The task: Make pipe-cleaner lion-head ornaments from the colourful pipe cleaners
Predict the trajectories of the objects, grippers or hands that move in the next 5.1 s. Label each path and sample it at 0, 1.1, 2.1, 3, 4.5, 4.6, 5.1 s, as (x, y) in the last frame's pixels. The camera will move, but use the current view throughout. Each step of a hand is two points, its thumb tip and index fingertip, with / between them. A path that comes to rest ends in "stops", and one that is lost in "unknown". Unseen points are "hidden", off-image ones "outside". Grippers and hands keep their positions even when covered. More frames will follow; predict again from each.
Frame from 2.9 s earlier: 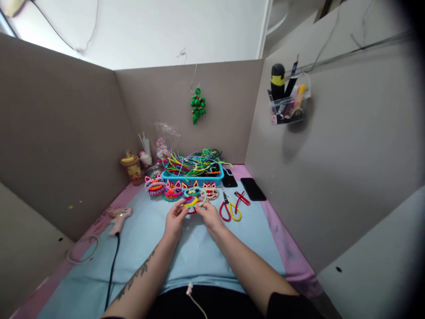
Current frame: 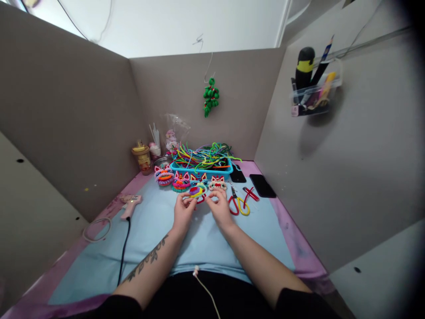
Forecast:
right hand: (205, 197)/(208, 198) (203, 203)/(201, 204) (201, 203)/(200, 204) (203, 201)/(203, 198) (200, 203)/(199, 202) stops

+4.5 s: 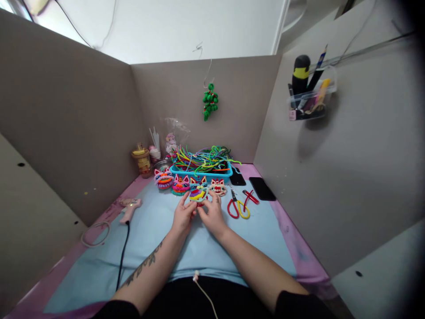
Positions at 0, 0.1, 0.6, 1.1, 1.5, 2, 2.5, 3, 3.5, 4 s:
right hand: (200, 207)/(199, 205) (200, 207)/(198, 205) (200, 207)/(199, 208) (201, 206)/(200, 207) (201, 207)/(198, 207) (200, 207)/(199, 207) (205, 202)/(205, 202) (206, 201)/(205, 199) (207, 201)/(204, 200) (209, 201)/(204, 202)

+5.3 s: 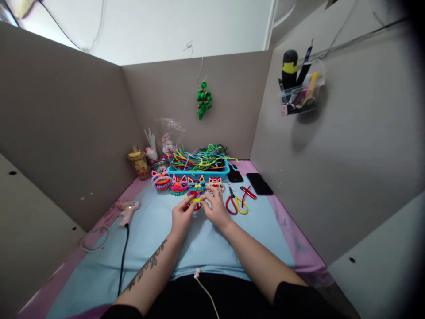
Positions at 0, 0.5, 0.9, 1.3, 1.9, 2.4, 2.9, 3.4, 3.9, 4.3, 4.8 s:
left hand: (197, 203)/(194, 195) (197, 202)/(194, 195) (188, 200)/(186, 192) (187, 199)/(184, 192) (189, 198)/(186, 193) stops
right hand: (204, 201)/(201, 201) (203, 201)/(201, 202) (204, 202)/(201, 197) (213, 197)/(209, 196) (211, 194)/(208, 195) (206, 202)/(200, 203) (202, 200)/(203, 200) (198, 202)/(199, 202) (204, 198)/(203, 199) (203, 198)/(204, 197) (200, 201)/(200, 196)

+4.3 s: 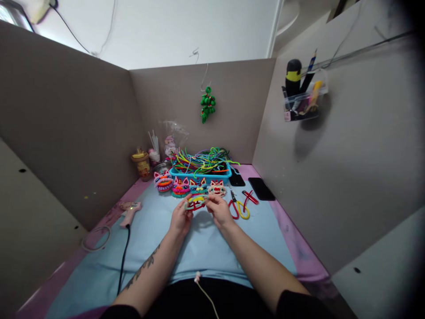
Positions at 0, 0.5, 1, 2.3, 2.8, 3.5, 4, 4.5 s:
left hand: (189, 200)/(191, 195) (190, 201)/(189, 195) (193, 202)/(193, 196) (191, 201)/(195, 198) (196, 204)/(193, 198) (198, 205)/(194, 198) (196, 204)/(192, 199) (201, 207)/(197, 197)

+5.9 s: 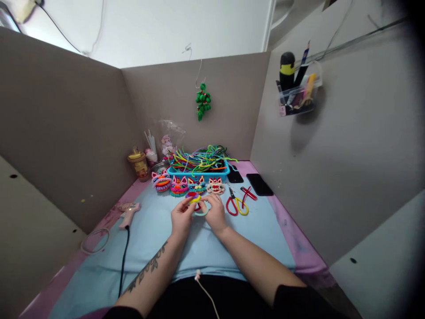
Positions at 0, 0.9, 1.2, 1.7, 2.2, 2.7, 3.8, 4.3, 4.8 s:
left hand: (196, 203)/(193, 198) (197, 203)/(194, 198) (197, 203)/(194, 198) (191, 201)/(187, 196) (186, 200)/(183, 196) (192, 202)/(189, 197) (199, 204)/(196, 200) stops
right hand: (202, 202)/(199, 201) (200, 202)/(199, 203) (200, 202)/(199, 203) (194, 216)/(194, 210) (226, 196)/(224, 195) (199, 211)/(194, 205) (205, 196)/(206, 198) (200, 199)/(203, 204) (204, 198)/(205, 203)

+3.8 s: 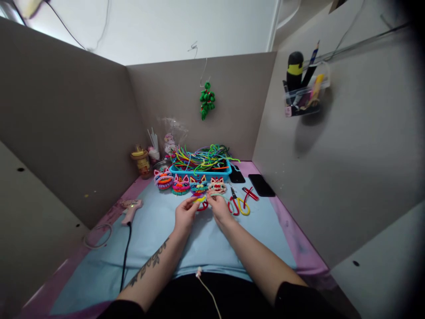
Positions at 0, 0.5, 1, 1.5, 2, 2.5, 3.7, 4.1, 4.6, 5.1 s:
multicoloured woven pipe-cleaner lion head in progress: (201, 202) (199, 198) (201, 199) (202, 195) (199, 199) (200, 198) (195, 200) (193, 199) (196, 199) (199, 200)
left hand: (201, 202)/(198, 199) (199, 202)/(198, 196) (202, 204)/(200, 198) (194, 200)/(190, 196) (192, 199)/(193, 202) (193, 199)/(194, 203) (191, 199)/(189, 197) (188, 197)/(193, 195) (190, 197)/(196, 195) (194, 199)/(200, 197)
right hand: (207, 195)/(208, 197) (202, 198)/(205, 202) (206, 196)/(207, 201) (208, 195)/(211, 201) (206, 196)/(207, 202) (207, 196)/(207, 200) (208, 207)/(200, 205) (204, 203)/(202, 200) (199, 203)/(199, 203) (202, 198)/(204, 203)

